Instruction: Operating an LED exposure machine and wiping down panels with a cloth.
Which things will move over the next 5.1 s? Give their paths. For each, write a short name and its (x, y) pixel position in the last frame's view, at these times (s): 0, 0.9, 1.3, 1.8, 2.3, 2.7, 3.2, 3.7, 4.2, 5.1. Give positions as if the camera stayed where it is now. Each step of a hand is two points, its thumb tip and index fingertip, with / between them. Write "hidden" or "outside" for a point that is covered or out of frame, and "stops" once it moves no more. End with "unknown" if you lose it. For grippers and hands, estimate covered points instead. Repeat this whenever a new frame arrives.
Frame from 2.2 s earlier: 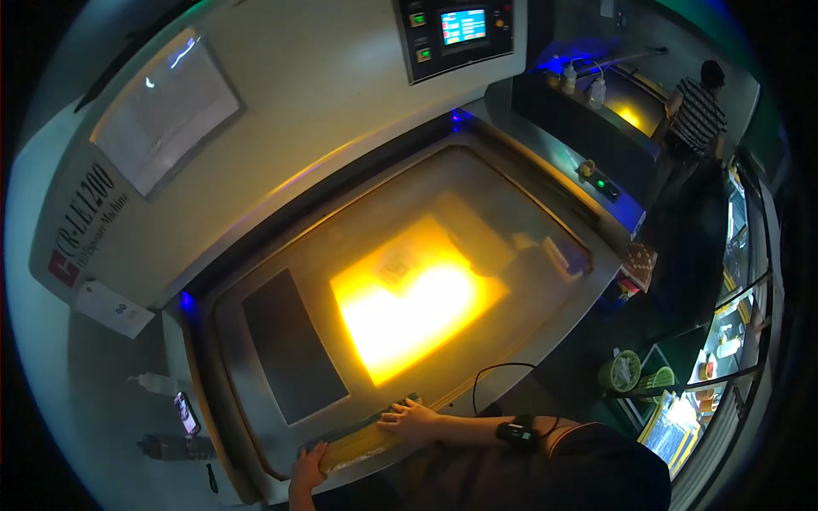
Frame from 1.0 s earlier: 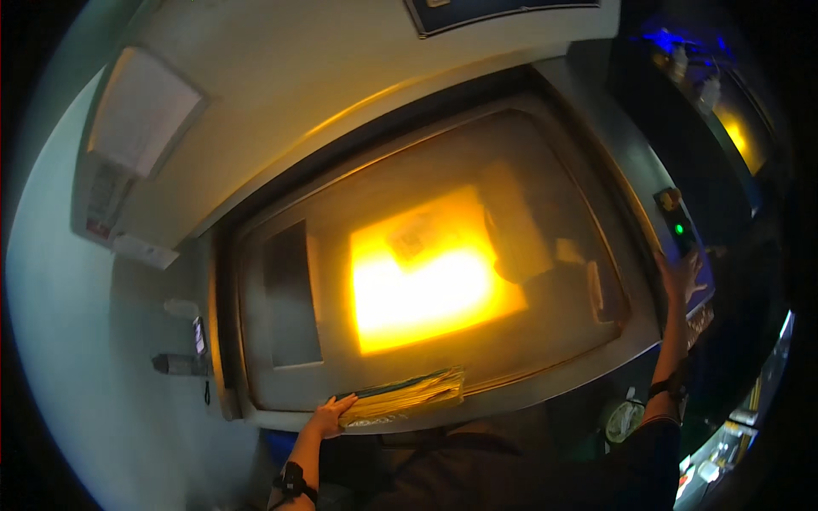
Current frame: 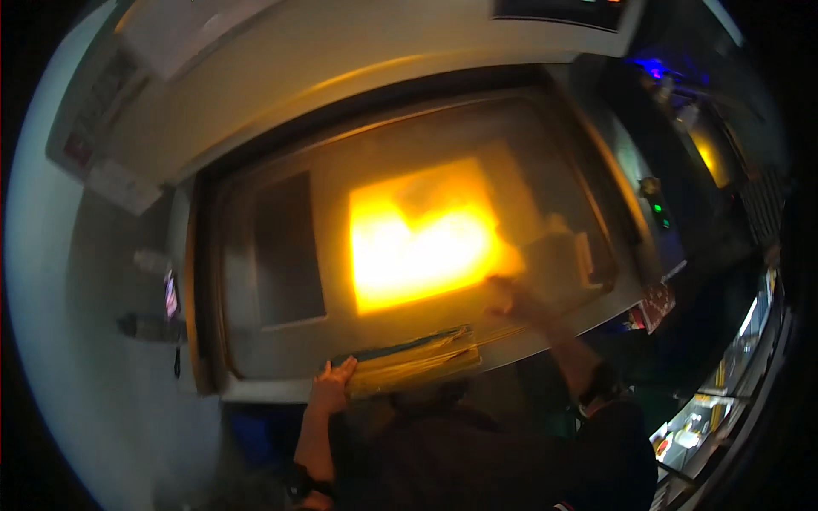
yellow squeegee with blue edge: (409, 363) (309, 225) (326, 330) (346, 302) (353, 331) (348, 325) hidden hidden hidden hidden
metal-framed exposure tray with clear lid: hidden hidden hidden (247, 152) (247, 152) (247, 152) (319, 275) (280, 245) (457, 68) (457, 68)
dark rectangular panel: hidden hidden hidden hidden hidden (254, 181) (254, 181) (273, 226) (295, 271) outside
left hand: (341, 390)/(355, 361) (275, 247)/(282, 232) (295, 350)/(302, 319) (187, 283)/(181, 286) (242, 305)/(234, 288) (305, 352)/(302, 335) (318, 373)/(329, 366) (263, 354)/(280, 335) (291, 324)/(275, 294) (316, 379)/(319, 355)
right hand: (492, 316)/(492, 288) (362, 214)/(341, 206) (394, 324)/(367, 308) (406, 328)/(385, 304) (401, 330)/(385, 317) (412, 309)/(411, 299) (466, 361)/(461, 354) (542, 350)/(539, 319) (350, 279)/(371, 255) outside

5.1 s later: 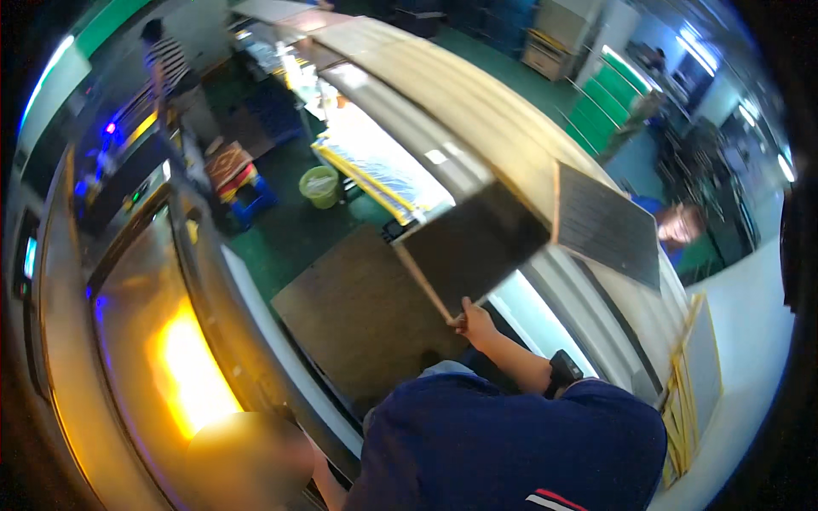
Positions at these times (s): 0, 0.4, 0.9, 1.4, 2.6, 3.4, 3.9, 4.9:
metal-framed exposure tray with clear lid: (64, 332) (64, 332) (64, 332) (64, 332) (197, 418) (200, 419) (215, 412) (215, 412)
dark rectangular panel: (470, 247) (530, 240) hidden hidden hidden hidden hidden hidden
dark rectangular panel: (607, 227) (607, 227) (352, 224) (207, 463) (211, 482) stops
left hand: (297, 433)/(271, 435) (340, 390)/(310, 382) (302, 403)/(270, 406) (265, 435)/(241, 445) (284, 373)/(269, 370) (244, 448)/(244, 473) (251, 454)/(250, 479) (244, 449)/(243, 472)
right hand: (465, 297)/(458, 313) (548, 266)/(517, 268) (379, 280)/(363, 277) (234, 406)/(240, 405) (248, 326)/(239, 317) (262, 322)/(253, 324) (260, 362)/(257, 360) (305, 317)/(304, 317)

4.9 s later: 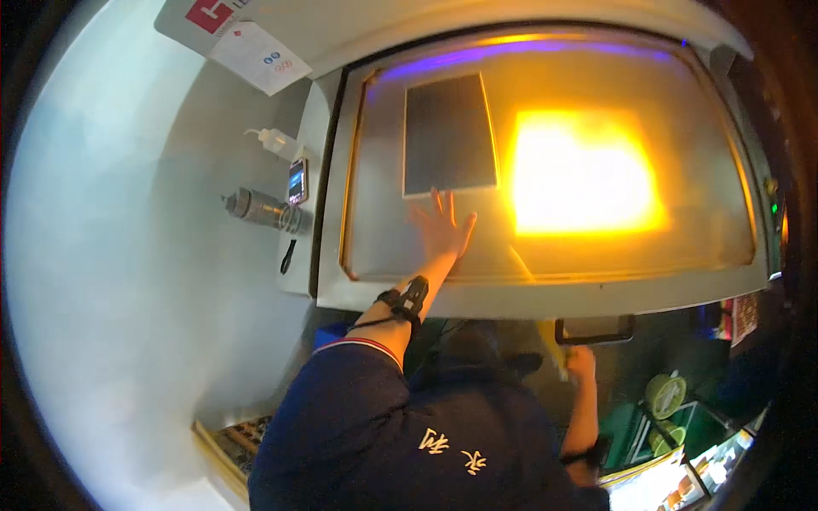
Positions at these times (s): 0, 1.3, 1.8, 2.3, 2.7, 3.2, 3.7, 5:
yellow squeegee with blue edge: (551, 342) (471, 248) (443, 78) (450, 109) (469, 252) (452, 154) (443, 69) (599, 318)
metal-framed exposure tray with clear lid: (537, 166) (537, 166) (537, 166) (537, 166) (537, 166) (537, 166) (537, 166) (572, 169)
left hand: (470, 216)/(442, 191) (404, 253)/(421, 222) (397, 94)/(412, 79) (395, 128)/(409, 109) (405, 271)/(419, 234) (397, 174)/(416, 147) (399, 80)/(407, 65) (532, 336)/(536, 322)
right hand: (565, 355)/(566, 352) (534, 244)/(517, 219) (505, 71)/(481, 65) (508, 107)/(486, 94) (535, 260)/(515, 229) (522, 152)/(497, 138) (499, 63)/(478, 51) (622, 364)/(625, 340)

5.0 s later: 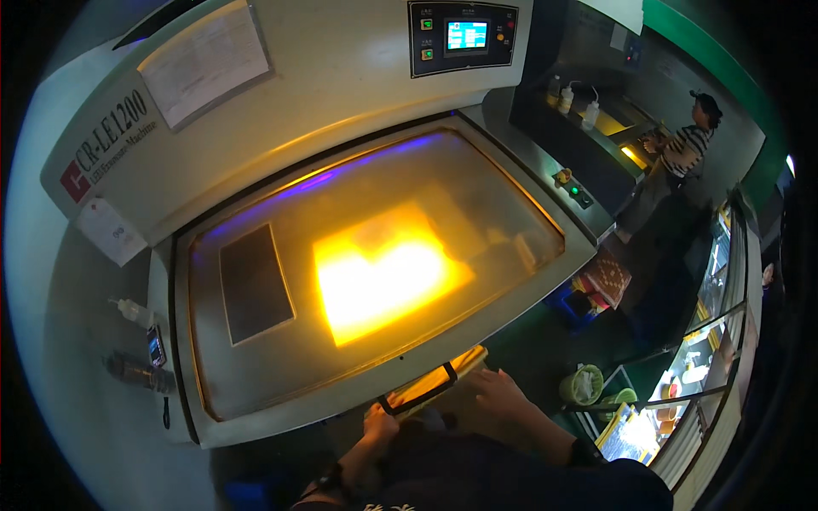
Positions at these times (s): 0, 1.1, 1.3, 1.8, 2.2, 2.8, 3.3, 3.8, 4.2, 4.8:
yellow squeegee with blue edge: (432, 381) hidden hidden hidden hidden hidden hidden hidden hidden (399, 344)
metal-framed exposure tray with clear lid: (377, 275) (360, 264) (361, 264) (356, 278) (359, 276) (359, 279) (346, 278) (346, 278) (346, 278) (295, 256)
left hand: (395, 421)/(393, 409) (381, 427)/(374, 418) (398, 425)/(366, 420) (393, 420)/(363, 420) (399, 423)/(356, 413) (385, 430)/(354, 421) (263, 420)/(256, 414) (182, 354)/(168, 357) (162, 336)/(159, 344) (315, 408)/(311, 402)
right hand: (478, 402)/(467, 384) (545, 240)/(546, 229) (566, 218)/(581, 196) (563, 213)/(578, 193) (561, 216)/(576, 199) (527, 225)/(539, 207) (415, 341)/(414, 315) (420, 343)/(424, 320) (416, 333)/(421, 312) (359, 253)/(360, 233)

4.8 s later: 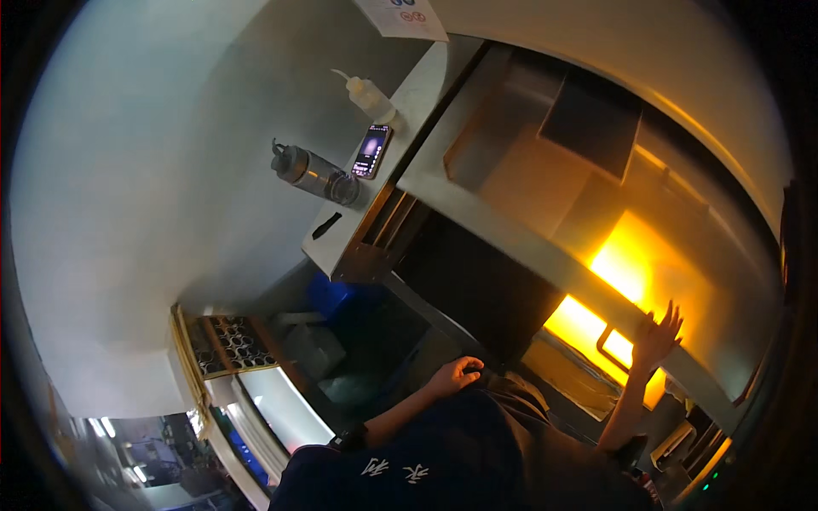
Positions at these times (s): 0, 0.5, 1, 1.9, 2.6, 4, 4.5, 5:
metal-framed exposure tray with clear lid: hidden (607, 222) (595, 236) (482, 441) (613, 357) (582, 317) stops
metal-framed exposure tray with clear lid: (607, 204) (628, 157) hidden hidden hidden hidden hidden hidden
dark rectangular panel: hidden hidden (544, 173) hidden (542, 343) outside hidden hidden
dark rectangular panel: hidden hidden hidden hidden hidden outside (546, 345) (552, 286)
left hand: (474, 369)/(478, 356) (450, 351)/(453, 339) (390, 328)/(396, 316) (283, 304)/(333, 239) (293, 223)/(324, 169) (417, 483)/(441, 484) (462, 349)/(477, 319) (510, 307)/(529, 280)
right hand: (652, 314)/(672, 301) (642, 258)/(664, 243) (577, 357)/(591, 367) (525, 325)/(542, 323) (544, 381)/(543, 375) outside (499, 407)/(505, 400) outside

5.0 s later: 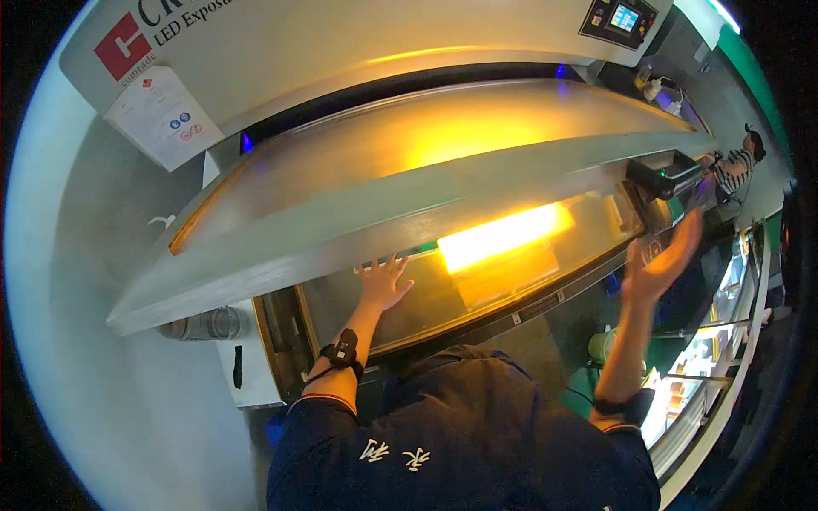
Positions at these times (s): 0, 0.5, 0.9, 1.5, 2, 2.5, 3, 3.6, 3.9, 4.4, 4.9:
yellow squeegee with blue edge: hidden hidden hidden hidden hidden hidden (555, 338) (467, 323) (409, 251) (369, 141) (432, 310)
metal-framed exposure tray with clear lid: (428, 166) (444, 217) (448, 204) (442, 210) (452, 218) stops
dark rectangular panel: (421, 239) (378, 204) stops
left hand: (414, 283)/(405, 256) (480, 334)/(472, 317) (446, 291)/(432, 267) (420, 296)/(404, 269) (495, 314)/(485, 294) (490, 316)/(480, 298) (481, 316)/(470, 296) (417, 355)/(421, 323) (359, 275)/(371, 250) (328, 156)/(338, 140) (377, 327)/(387, 295)
right hand: (621, 231)/(667, 206) (593, 303)/(601, 298) (531, 346)/(540, 336) (527, 348)/(535, 338) (543, 342)/(539, 329) (540, 307)/(536, 308) (586, 356)/(578, 345) (515, 312)/(500, 300) (462, 246)/(441, 230) (418, 133)/(394, 123) (486, 293)/(462, 279)

